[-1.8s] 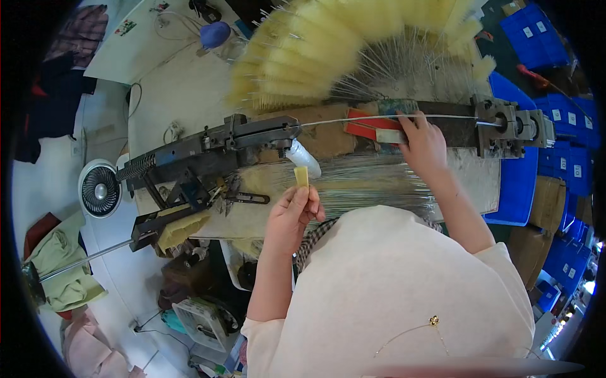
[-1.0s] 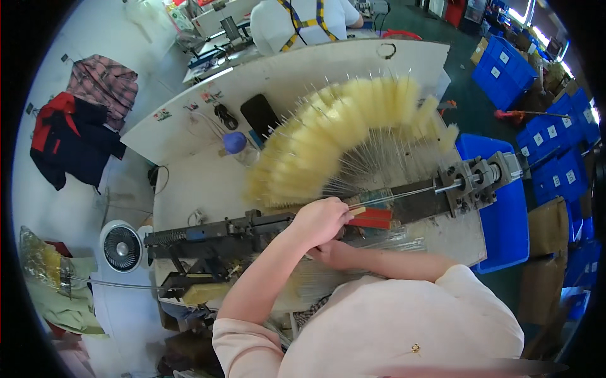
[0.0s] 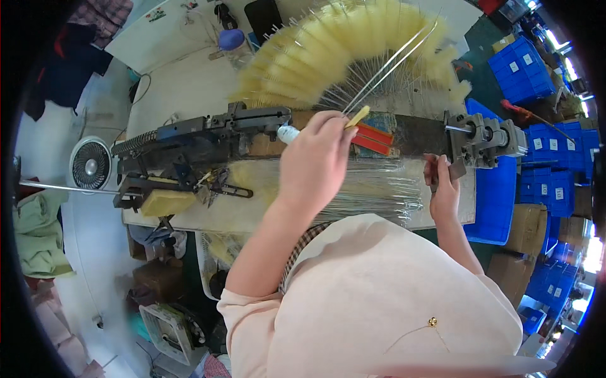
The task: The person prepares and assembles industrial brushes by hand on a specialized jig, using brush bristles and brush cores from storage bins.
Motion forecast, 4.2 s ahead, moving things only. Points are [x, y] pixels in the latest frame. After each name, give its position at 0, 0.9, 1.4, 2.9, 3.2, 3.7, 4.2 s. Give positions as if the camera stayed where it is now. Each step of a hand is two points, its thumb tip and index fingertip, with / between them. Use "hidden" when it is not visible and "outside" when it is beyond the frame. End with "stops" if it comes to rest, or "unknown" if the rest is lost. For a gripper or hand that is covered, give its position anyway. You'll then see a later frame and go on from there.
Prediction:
flat metal comb blade: [454, 171] [429, 179] [421, 194] [474, 103] [341, 165] [310, 131] [320, 173]
folded wire brush core: hidden hidden hidden [410, 121] [339, 134] [408, 117] [368, 113]
bunch of yellow bristles: [359, 116] [314, 164] [291, 189] [370, 141] [324, 155] [315, 149] [316, 172]
white-wrapped clamp lever: [289, 134] [289, 134] [289, 134] [289, 134] [289, 134] [317, 148] [298, 153]
left hand: [350, 133]/[344, 132] [245, 269]/[243, 266] [285, 180]/[284, 173] [343, 141]/[355, 129] [295, 160]/[300, 151] [315, 161]/[327, 164] [306, 176]/[308, 169]
right hand: [441, 157]/[426, 157] [410, 171]/[399, 170] [427, 198]/[428, 185] [463, 96]/[457, 79] [363, 149]/[346, 133] [326, 126]/[317, 118] [324, 152]/[319, 137]

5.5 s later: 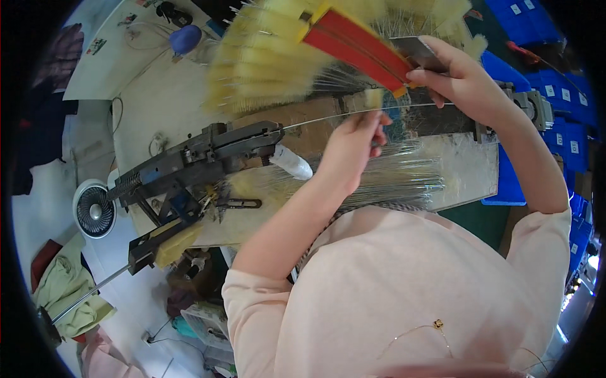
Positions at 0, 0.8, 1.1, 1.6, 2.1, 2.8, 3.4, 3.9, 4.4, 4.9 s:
red bristle tray: [355, 49] [345, 111] [342, 113] [340, 114] [339, 115] [329, 115] [339, 114] [340, 117] [338, 115] [342, 118]
flat metal comb blade: [418, 54] [392, 75] [377, 86] [350, 106] [339, 111] [326, 115] [356, 109] [352, 102] [375, 104] [379, 105]
bunch of yellow bristles: [374, 99] [319, 124] [320, 124] [330, 116] [332, 117] [324, 116] [336, 115] [335, 118] [332, 116] [353, 110]
left hand: [384, 115]/[391, 128] [275, 120]/[327, 104] [265, 128]/[328, 109] [268, 123]/[333, 104] [267, 122]/[330, 104] [267, 122]/[330, 102] [265, 123]/[322, 106] [266, 121]/[320, 105] [263, 126]/[316, 107] [279, 116]/[322, 108]
right hand: [411, 73]/[400, 59] [388, 88]/[384, 79] [371, 147]/[353, 141] [390, 103]/[380, 97] [383, 111]/[377, 109] [369, 111]/[361, 110] [398, 110]/[391, 105] [383, 101]/[380, 94] [412, 157]/[392, 114] [415, 158]/[397, 115]

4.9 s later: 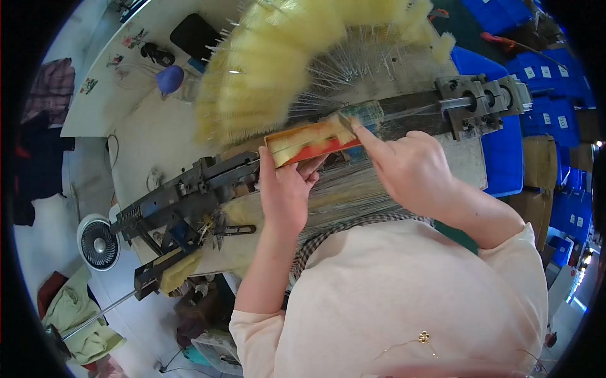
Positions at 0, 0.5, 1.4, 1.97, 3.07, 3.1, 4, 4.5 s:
red bristle tray: [312, 142] [323, 153] stops
flat metal comb blade: [346, 124] [401, 172] [418, 183] [363, 140] [374, 49] [387, 37] [309, 207] [284, 161]
folded wire brush core: hidden hidden hidden hidden [319, 124] [312, 115] [389, 124] [388, 115]
left hand: [257, 147]/[297, 134] [270, 214]/[283, 199] [191, 286]/[202, 280] [291, 211]/[301, 205] [276, 205]/[271, 193] [266, 204]/[263, 192] [273, 194]/[272, 183] [282, 179]/[292, 159]
right hand: [388, 168]/[363, 130] [409, 171]/[403, 153] [418, 192]/[416, 183] [366, 162]/[350, 141] [366, 51]/[359, 41] [376, 41]/[368, 31] [319, 176]/[315, 170] [298, 149]/[280, 146]

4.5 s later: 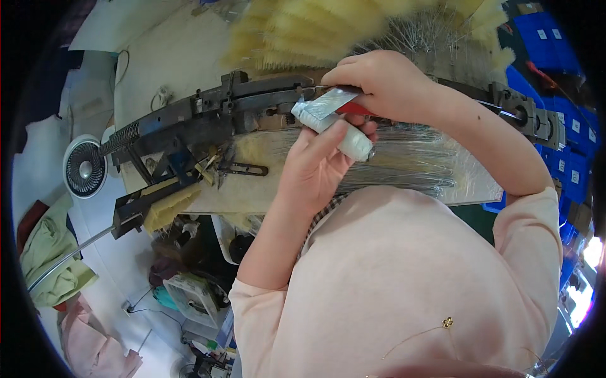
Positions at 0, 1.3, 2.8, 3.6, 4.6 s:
red bristle tray: [358, 109] [384, 124] [381, 89] [371, 86] [380, 86]
flat metal comb blade: [331, 103] [404, 120] [417, 61] [364, 85] [371, 80]
folded wire brush core: [459, 95] [436, 90] stops
bunch of yellow bristles: hidden [210, 175] [345, 95] [357, 90] [367, 89]
white-wrapped clamp lever: [336, 130] [315, 127] hidden hidden hidden
left hand: [334, 120]/[345, 102] [209, 178]/[223, 175] [290, 87]/[356, 78] [290, 84]/[356, 76] [292, 82]/[358, 77]
right hand: [352, 94]/[331, 85] [420, 123]/[412, 108] [453, 74]/[444, 62] [414, 95]/[406, 91] [417, 93]/[410, 82]

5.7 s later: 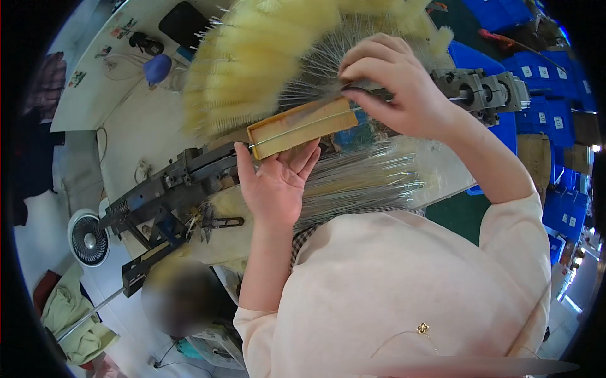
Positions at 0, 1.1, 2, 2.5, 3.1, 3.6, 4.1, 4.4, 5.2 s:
red bristle tray: [303, 129] [305, 125] [303, 127] [301, 129] [301, 129] [310, 144] stops
flat metal comb blade: [317, 106] [429, 60] [342, 103] [341, 118] [344, 114] [394, 104] [379, 173] [352, 172] [373, 126]
bunch of yellow bristles: [303, 130] [304, 126] [303, 128] [301, 130] [299, 129] [327, 120] [327, 120] [327, 120] [318, 121]
white-wrapped clamp lever: hidden hidden hidden hidden hidden [289, 171] [289, 171] [289, 171] [262, 181]
left hand: [234, 146]/[284, 121] [228, 145]/[281, 121] [234, 143]/[287, 118] [234, 144]/[284, 123] [241, 138]/[290, 123] [298, 155]/[304, 149] [186, 286]/[190, 276] [169, 292]/[179, 287] [240, 182]/[284, 164]
right hand: [352, 95]/[344, 84] [438, 92]/[442, 71] [378, 121]/[370, 98] [375, 165]/[356, 126] [380, 166]/[358, 121] [407, 144]/[404, 112] [370, 177]/[368, 163] [345, 180]/[339, 167] [394, 118]/[379, 104]

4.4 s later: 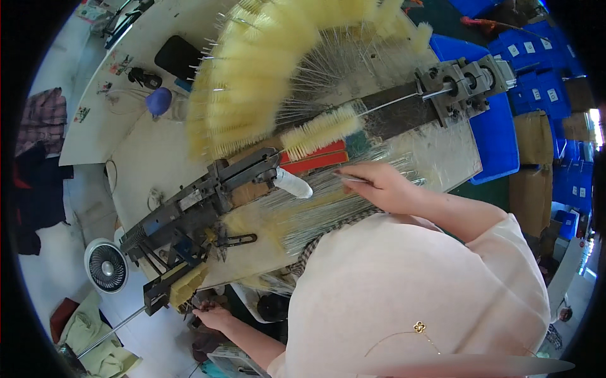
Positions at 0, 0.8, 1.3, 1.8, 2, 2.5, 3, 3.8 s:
flat metal comb blade: [352, 178] [366, 131] [378, 73] [426, 173] [402, 169] [495, 100] [512, 65] [281, 179]
folded wire brush core: hidden hidden hidden hidden hidden [371, 161] [387, 91] [354, 119]
white-wrapped clamp lever: [294, 184] [267, 194] [273, 190] stops
left hand: [190, 311]/[199, 306] [249, 197]/[286, 177] [312, 178]/[292, 163] [274, 80]/[278, 48] [287, 94]/[291, 56] [333, 191]/[335, 179] [342, 120]/[336, 113] [256, 209]/[241, 202]
right hand: [346, 186]/[340, 174] [386, 120]/[369, 110] [374, 73]/[361, 50] [428, 174]/[422, 162] [408, 174]/[408, 163] [465, 94]/[456, 85] [487, 50]/[474, 35] [293, 159]/[282, 155]

